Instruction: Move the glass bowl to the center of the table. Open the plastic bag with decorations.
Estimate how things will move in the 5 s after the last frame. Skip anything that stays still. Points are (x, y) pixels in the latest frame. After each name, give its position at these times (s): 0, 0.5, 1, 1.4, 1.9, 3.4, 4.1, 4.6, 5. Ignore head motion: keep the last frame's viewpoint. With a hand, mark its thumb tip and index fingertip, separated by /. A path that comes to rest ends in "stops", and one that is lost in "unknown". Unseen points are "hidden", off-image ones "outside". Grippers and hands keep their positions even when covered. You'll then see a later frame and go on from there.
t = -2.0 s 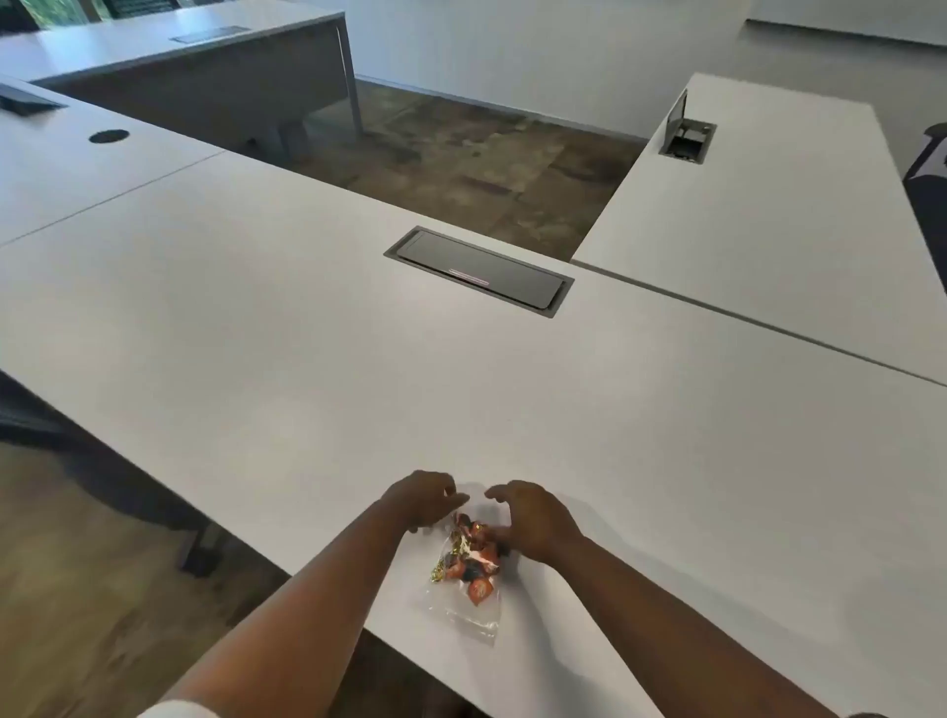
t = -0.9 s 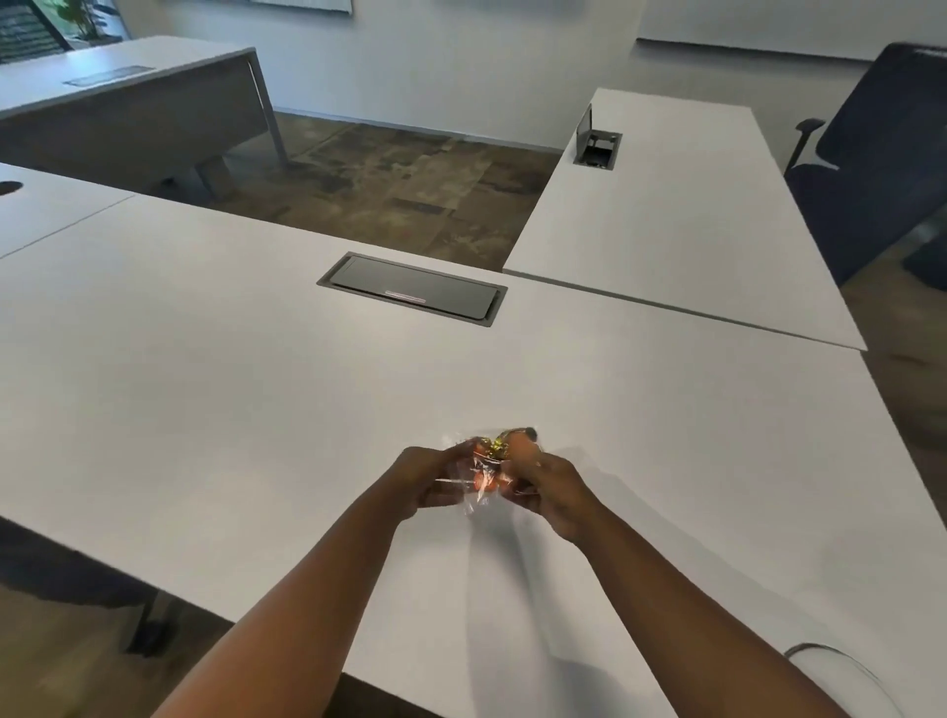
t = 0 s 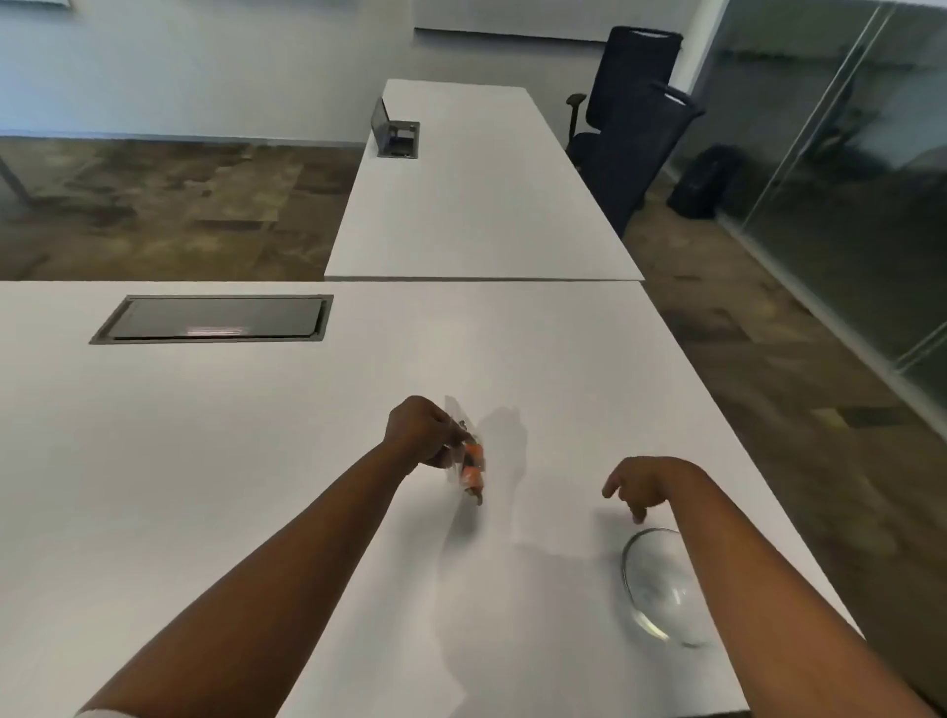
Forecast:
clear plastic bag: (468, 454) (478, 444) (461, 449) (452, 454) (461, 448) (496, 441) (512, 434) (506, 418) (505, 414)
glass bowl: (672, 588) (680, 584) (565, 493) (546, 494) stops
orange, black and gold decorations: (471, 466) (482, 458) (465, 459) (456, 463) (463, 466) (499, 465) (516, 458) (504, 430) (495, 438)
left hand: (450, 442)/(462, 445) (467, 435)/(472, 441) (450, 440)/(456, 441) (445, 438)/(447, 444) (460, 424)/(457, 431) (488, 408)/(495, 409) (502, 396)/(504, 418) (485, 399)/(486, 412) (487, 386)/(481, 396)
right hand: (635, 522)/(606, 494) (678, 558)/(661, 558) (590, 506)/(584, 506) (574, 499)/(579, 494) (523, 425)/(522, 428) (490, 416)/(488, 413) (502, 411)/(502, 411) (518, 402)/(515, 403) (528, 380)/(526, 394)

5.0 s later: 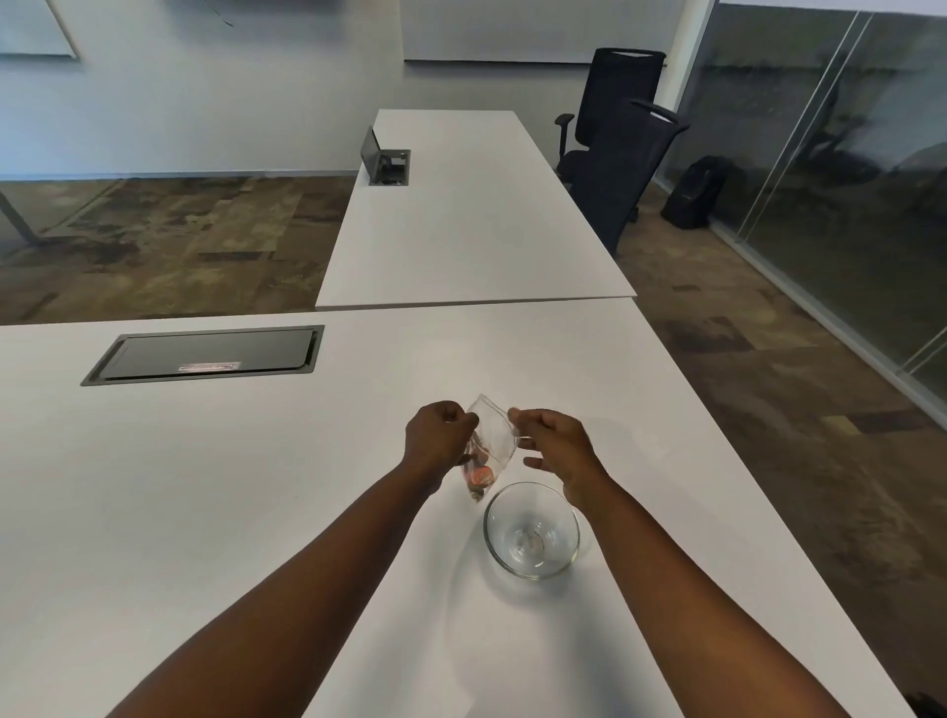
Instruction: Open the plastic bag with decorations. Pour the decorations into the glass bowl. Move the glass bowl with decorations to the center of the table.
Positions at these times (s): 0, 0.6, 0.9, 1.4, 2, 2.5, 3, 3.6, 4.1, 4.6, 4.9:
clear plastic bag: (487, 447) (538, 461) (544, 478) (539, 490) (534, 489) (527, 482) (526, 477) (431, 496) (442, 566) (448, 587) (448, 587)
orange, black and gold decorations: (478, 472) (558, 468) (563, 483) (552, 504) (534, 522) (524, 542) stops
left hand: (468, 418)/(462, 429) (495, 422)/(500, 415) (500, 469)/(502, 461) (497, 493)/(495, 490) (487, 496)/(487, 496) (486, 503)/(486, 502) (510, 504)/(500, 470) (421, 491)/(424, 498) (433, 560)/(433, 575) (409, 537)/(386, 561) (436, 497)/(448, 502)
right hand: (510, 410)/(509, 424) (551, 462)/(545, 447) (551, 481)/(551, 456) (554, 503)/(542, 471) (556, 504)/(550, 472) (545, 490)/(545, 473) (530, 472)/(527, 461) (557, 461)/(559, 462) (549, 506)/(561, 500) (555, 498)/(548, 503) (562, 507)/(544, 510)

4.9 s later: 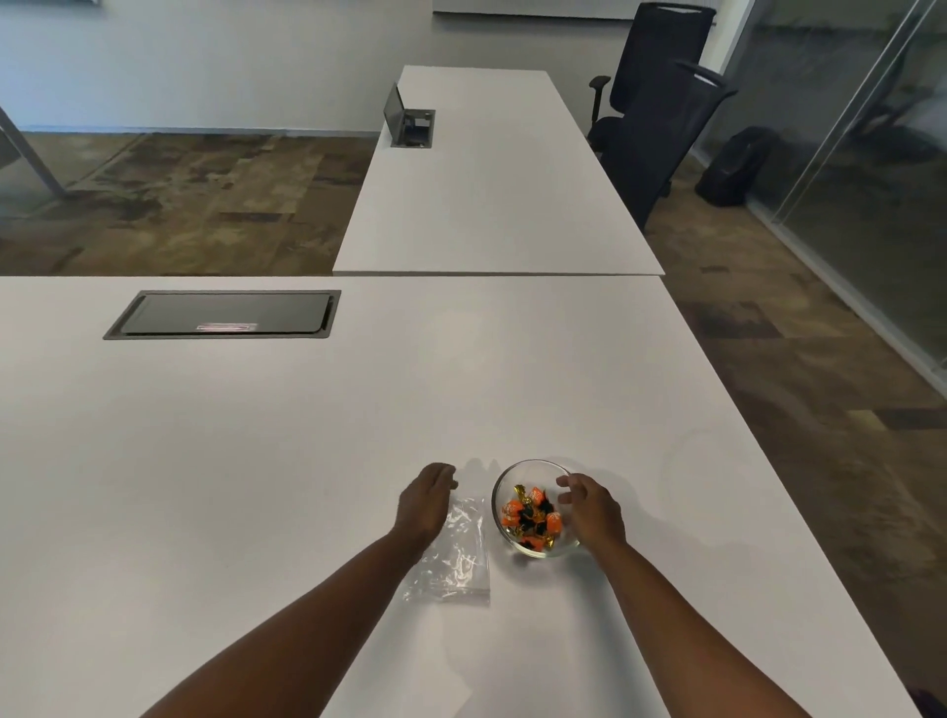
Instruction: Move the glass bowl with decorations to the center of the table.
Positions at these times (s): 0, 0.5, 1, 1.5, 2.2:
glass bowl: (537, 508) (522, 483) (522, 428) (512, 363) (519, 359)
orange, black and gold decorations: (530, 518) (514, 491) (513, 438) (506, 373) (514, 368)
left hand: (447, 469)/(459, 474) (475, 449)/(500, 450) (488, 409)/(499, 410) (474, 354)/(489, 356) (486, 355)/(496, 359)
right hand: (573, 487)/(555, 488) (564, 459)/(542, 467) (570, 419)/(545, 413) (550, 364)/(538, 358) (555, 362)/(542, 358)

